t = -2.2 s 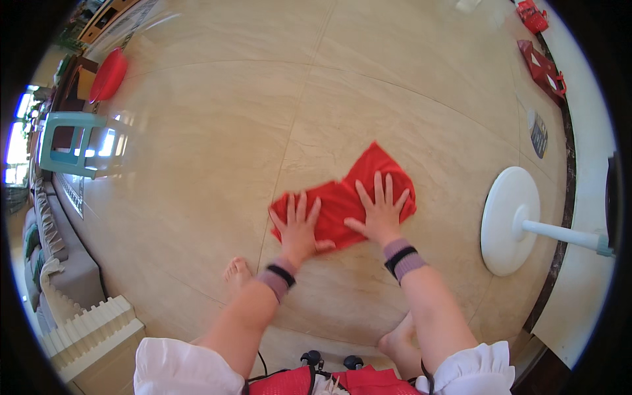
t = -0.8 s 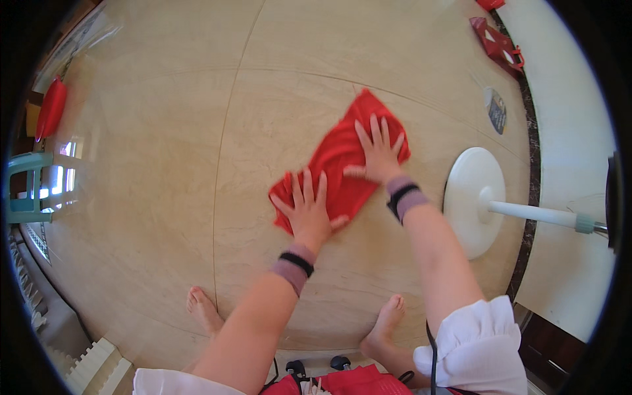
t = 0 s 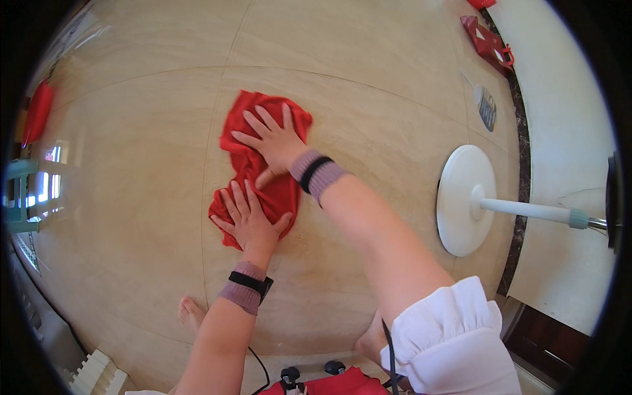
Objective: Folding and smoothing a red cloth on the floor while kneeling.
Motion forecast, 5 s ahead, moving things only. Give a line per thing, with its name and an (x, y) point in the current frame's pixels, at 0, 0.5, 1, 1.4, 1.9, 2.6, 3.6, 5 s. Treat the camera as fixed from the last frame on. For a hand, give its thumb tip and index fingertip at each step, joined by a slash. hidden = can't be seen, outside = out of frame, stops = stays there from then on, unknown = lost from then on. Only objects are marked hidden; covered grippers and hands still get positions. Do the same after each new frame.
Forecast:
red cloth: (259, 168) (373, 117) (372, 230) (375, 224) (334, 120) (288, 239) (306, 248) (354, 288)
left hand: (292, 217)/(254, 177) (371, 152)/(357, 105) (345, 268)/(362, 218) (343, 245)/(381, 206) (298, 136)/(327, 92) (276, 275)/(252, 226) (310, 285)/(277, 254) (347, 294)/(357, 261)
right hand: (265, 186)/(242, 129) (379, 113)/(406, 82) (367, 238)/(412, 212) (373, 232)/(419, 226) (336, 128)/(389, 119) (286, 264)/(312, 213) (316, 262)/(315, 212) (338, 302)/(386, 294)

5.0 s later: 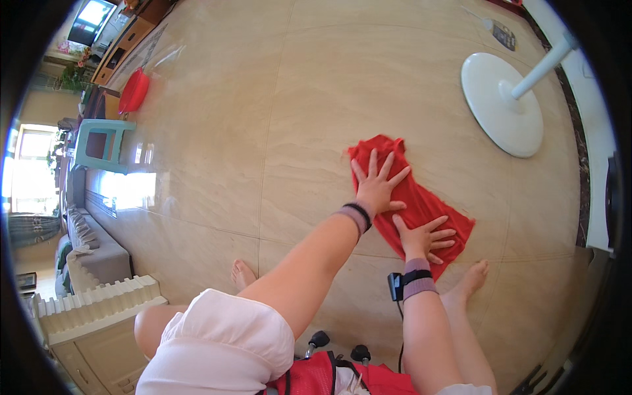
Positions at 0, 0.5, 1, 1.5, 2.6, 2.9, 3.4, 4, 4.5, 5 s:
red cloth: (410, 202) (362, 123) (321, 234) (359, 258) (278, 240) (304, 275) (306, 198) (235, 205) (291, 282) (284, 222)
left hand: (403, 209)/(407, 168) (352, 132)/(341, 91) (319, 249)/(290, 211) (342, 281)/(353, 239) (286, 262)/(264, 223) (304, 300)/(294, 260) (299, 217)/(301, 170) (242, 220)/(220, 190) (295, 309)/(281, 270) (275, 243)/(276, 202)
right hand: (394, 220)/(446, 218) (346, 146)/(396, 126) (319, 264)/(346, 223) (341, 283)/(384, 264) (285, 274)/(303, 232) (301, 306)/(327, 268) (294, 226)/(335, 200) (243, 236)/(251, 196) (293, 315)/(308, 277) (269, 246)/(304, 220)

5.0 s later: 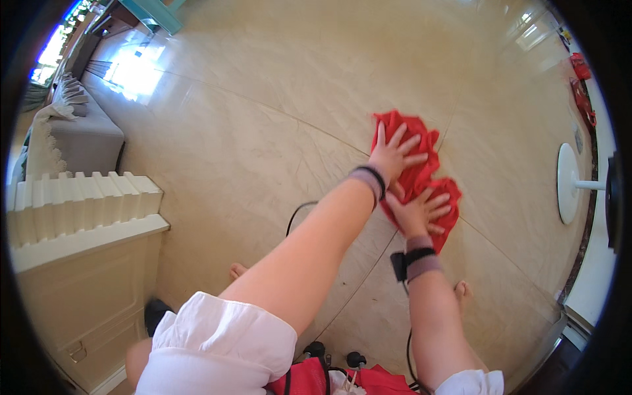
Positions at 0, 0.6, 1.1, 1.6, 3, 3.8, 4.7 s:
red cloth: (417, 179) (315, 106) (344, 249) (392, 180) (357, 243) (202, 132) (303, 268)
left hand: (395, 197)/(422, 154) (314, 120)/(289, 81) (344, 279)/(333, 230) (378, 203)/(399, 157) (339, 271)/(354, 227) (203, 132)/(176, 115) (308, 296)/(291, 253)
right hand: (381, 196)/(430, 186) (308, 139)/(342, 98) (342, 287)/(368, 244) (363, 211)/(411, 187) (336, 275)/(376, 245) (200, 156)/(213, 113) (302, 306)/(321, 268)

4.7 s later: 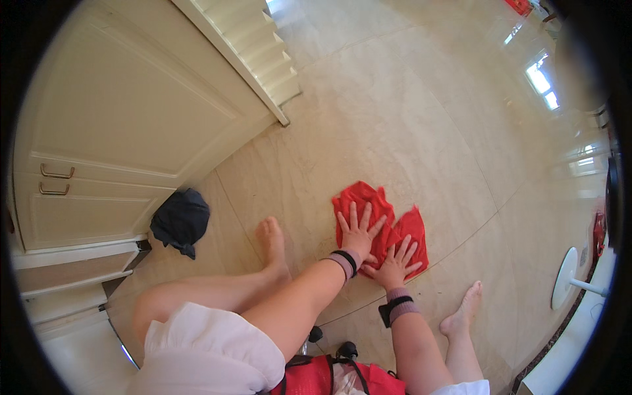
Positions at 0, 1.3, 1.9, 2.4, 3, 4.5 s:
red cloth: (383, 230) (336, 232) (367, 193) (345, 123) (326, 216) (312, 242)
left hand: (374, 259)/(382, 212) (326, 261)/(321, 211) (351, 208)/(370, 162) (333, 136)/(330, 94) (319, 240)/(310, 191) (308, 259)/(310, 211)
right hand: (361, 267)/(394, 239) (321, 272)/(347, 240) (335, 224)/(377, 205) (322, 150)/(357, 126) (319, 248)/(338, 230) (317, 256)/(340, 247)

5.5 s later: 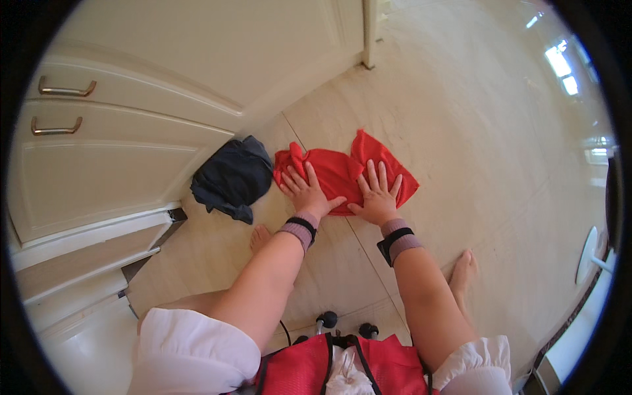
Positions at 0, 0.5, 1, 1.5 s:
red cloth: (341, 176) (386, 227) (483, 225) (428, 236)
left hand: (343, 200)/(307, 160) (388, 261)/(366, 223) (411, 205)/(394, 162) (189, 257)/(255, 176)
right hand: (351, 209)/(361, 174) (410, 237)/(414, 226) (495, 212)/(493, 200) (468, 210)/(463, 187)

